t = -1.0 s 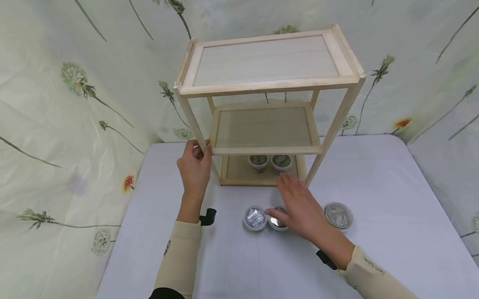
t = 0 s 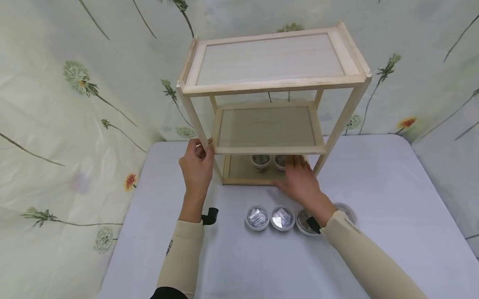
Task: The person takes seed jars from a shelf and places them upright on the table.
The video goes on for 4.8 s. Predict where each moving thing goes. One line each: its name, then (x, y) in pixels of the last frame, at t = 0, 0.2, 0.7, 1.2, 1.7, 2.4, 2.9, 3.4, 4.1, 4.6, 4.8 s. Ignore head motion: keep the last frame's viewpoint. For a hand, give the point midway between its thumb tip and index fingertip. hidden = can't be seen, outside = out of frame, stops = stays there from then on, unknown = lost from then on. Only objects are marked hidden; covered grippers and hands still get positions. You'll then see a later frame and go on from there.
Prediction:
small clear seed jar with foil lid: (281, 163) (281, 163) (281, 162) (281, 163) (279, 164) (280, 166) (271, 170) (258, 180) (240, 197) (235, 205) (233, 209)
right hand: (289, 165) (289, 160) (289, 158) (289, 158) (289, 163) (289, 163) (280, 168) (268, 181) (250, 195) (245, 202) (242, 206)

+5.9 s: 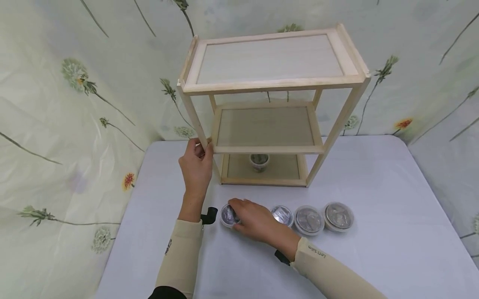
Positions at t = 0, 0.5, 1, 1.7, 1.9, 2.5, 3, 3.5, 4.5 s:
right hand: (241, 214) (241, 216) (241, 216) (241, 215) (241, 215) (241, 212) (238, 210) (247, 180) (262, 160)

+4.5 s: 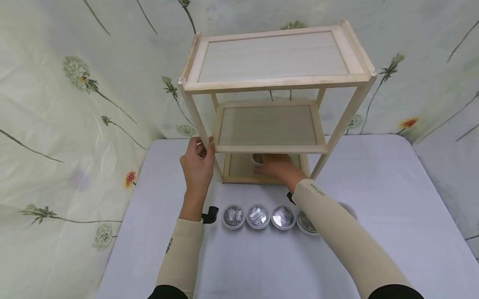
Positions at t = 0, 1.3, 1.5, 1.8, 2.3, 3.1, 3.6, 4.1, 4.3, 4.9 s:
small clear seed jar with foil lid: (259, 159) (258, 159) (258, 160) (258, 159) (253, 159) (224, 178) (212, 196) (207, 209) (208, 211) (209, 214)
right hand: (265, 159) (266, 157) (266, 158) (265, 158) (260, 157) (233, 182) (224, 197) (217, 212) stops

